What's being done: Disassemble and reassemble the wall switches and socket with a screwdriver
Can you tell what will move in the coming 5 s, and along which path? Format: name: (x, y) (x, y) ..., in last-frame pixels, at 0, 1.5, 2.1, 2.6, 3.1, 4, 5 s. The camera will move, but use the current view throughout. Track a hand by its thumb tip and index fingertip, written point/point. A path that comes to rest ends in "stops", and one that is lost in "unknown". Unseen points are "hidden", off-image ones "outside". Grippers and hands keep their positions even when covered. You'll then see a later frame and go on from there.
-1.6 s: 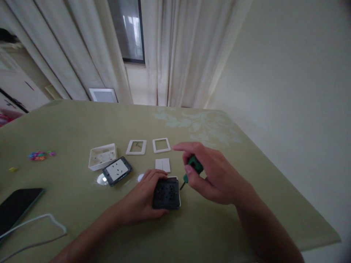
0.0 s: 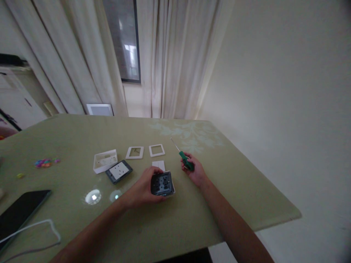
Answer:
green-handled screwdriver: (183, 156) (181, 157) (181, 155) (171, 156) (155, 149) (154, 151) (155, 159)
dark grey switch module: (162, 184) (156, 166) (156, 176) (158, 180) (159, 181) (159, 181) (158, 184)
white switch back box: (171, 187) (159, 177) (162, 187) (165, 191) (164, 190) (164, 189) hidden
left hand: (163, 198)/(163, 174) (156, 175)/(155, 160) (160, 187)/(157, 164) (161, 192)/(160, 168) (163, 190)/(161, 166) (162, 191)/(161, 166) (161, 189)/(160, 172)
right hand: (186, 159)/(184, 154) (183, 160)/(181, 155) (184, 160)/(181, 154) (166, 147)/(170, 137) (149, 151)/(148, 141) (150, 154)/(148, 143) (150, 160)/(146, 153)

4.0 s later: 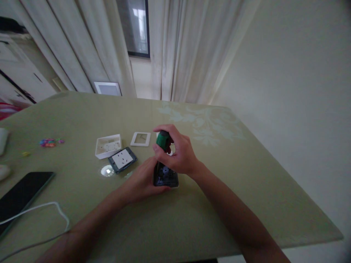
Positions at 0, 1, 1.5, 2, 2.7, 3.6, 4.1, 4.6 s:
green-handled screwdriver: (162, 144) (163, 155) (163, 154) (164, 155) (164, 154) (208, 142) (189, 151) (169, 166)
dark grey switch module: (166, 175) (164, 179) (165, 177) (163, 177) (165, 173) (147, 156) (145, 155) (157, 164)
white switch back box: (172, 187) hidden hidden hidden hidden (167, 177) stops
left hand: (169, 187)/(170, 158) (169, 185)/(168, 166) (169, 185)/(166, 166) (170, 185)/(165, 167) (168, 183)/(166, 165) (147, 152)/(156, 142) (139, 151)/(150, 140) (151, 158)/(157, 152)
right hand: (156, 147)/(154, 133) (156, 157)/(151, 145) (157, 154)/(156, 143) (157, 158)/(156, 143) (163, 159)/(148, 140) (226, 137)/(222, 147) (180, 160)/(183, 149) (155, 180)/(161, 154)

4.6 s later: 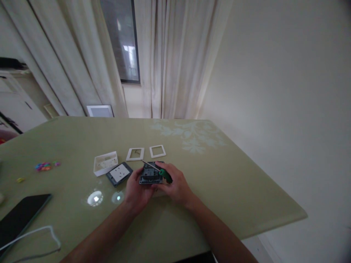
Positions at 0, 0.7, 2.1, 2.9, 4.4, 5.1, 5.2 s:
green-handled screwdriver: (162, 172) (161, 187) (165, 201) (201, 158) (196, 157) (194, 156) (193, 155)
dark grey switch module: (152, 173) (154, 176) (153, 180) (188, 150) (182, 152) (183, 158) (183, 161)
left hand: (146, 168)/(151, 162) (147, 170)/(153, 166) (155, 178)/(155, 174) (163, 145)/(161, 142) (169, 192)/(170, 173) (166, 198)/(167, 172) (169, 199)/(169, 173)
right hand: (151, 186)/(155, 163) (158, 187)/(156, 170) (163, 192)/(160, 181) (191, 154)/(191, 155) (186, 153)/(188, 160) stops

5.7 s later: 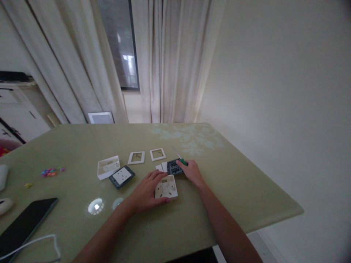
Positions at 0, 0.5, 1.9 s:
dark grey switch module: (175, 167) (184, 158) (168, 162)
left hand: (169, 200)/(169, 175) (169, 190)/(170, 173) (165, 199)/(170, 179)

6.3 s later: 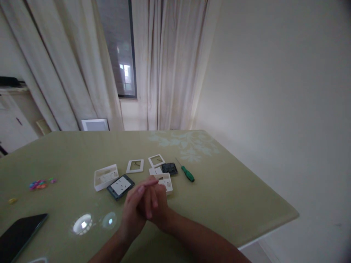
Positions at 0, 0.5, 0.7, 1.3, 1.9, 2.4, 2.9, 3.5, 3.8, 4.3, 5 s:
green-handled screwdriver: (185, 170) (185, 170) (185, 170) (181, 170) (189, 162) (182, 162) (179, 171) (174, 183) (181, 175) (176, 180) (176, 181)
dark grey switch module: (169, 169) (169, 169) (169, 169) (169, 169) (176, 175) (161, 183) (165, 186) (168, 193) (174, 181) (170, 187) (169, 190)
white switch back box: (164, 183) (163, 184) (163, 184) (180, 207) (178, 208) (178, 208) (178, 208) (178, 208) (176, 206) (165, 203) (168, 201)
left hand: (144, 186)/(156, 186) (147, 177)/(149, 180) (159, 190)/(161, 183) (181, 220)/(179, 220) (178, 181)/(178, 172) (158, 175)/(156, 175) (163, 190)/(161, 179) (163, 187)/(161, 182) (172, 217)/(168, 185) (163, 212)/(160, 177) (164, 207)/(163, 181)

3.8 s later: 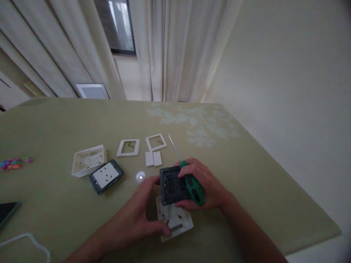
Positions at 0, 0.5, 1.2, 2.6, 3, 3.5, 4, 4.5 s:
green-handled screwdriver: (186, 171) (178, 174) (178, 173) (194, 157) (203, 155) (199, 156) (182, 161) (183, 161)
dark grey switch module: (175, 185) (169, 187) stops
white switch back box: (175, 218) (162, 204) (165, 202) (169, 202) (169, 202) (169, 202) (168, 202) (166, 173)
small metal screws: (159, 141) (159, 141) (159, 141) hidden hidden (154, 176) (159, 185) (159, 188)
left hand: (168, 229)/(168, 181) (160, 208)/(158, 168) (161, 204)/(161, 173) (157, 147)/(159, 146) (162, 140)/(160, 136) (152, 175)/(155, 174) (155, 184)/(159, 184) (155, 189)/(159, 191)
right hand: (176, 208)/(178, 178) (170, 205)/(171, 180) (173, 210)/(172, 180) (180, 172)/(184, 158) (184, 165)/(190, 155) (186, 166)/(189, 156) (173, 182)/(176, 166) (173, 183)/(176, 165)

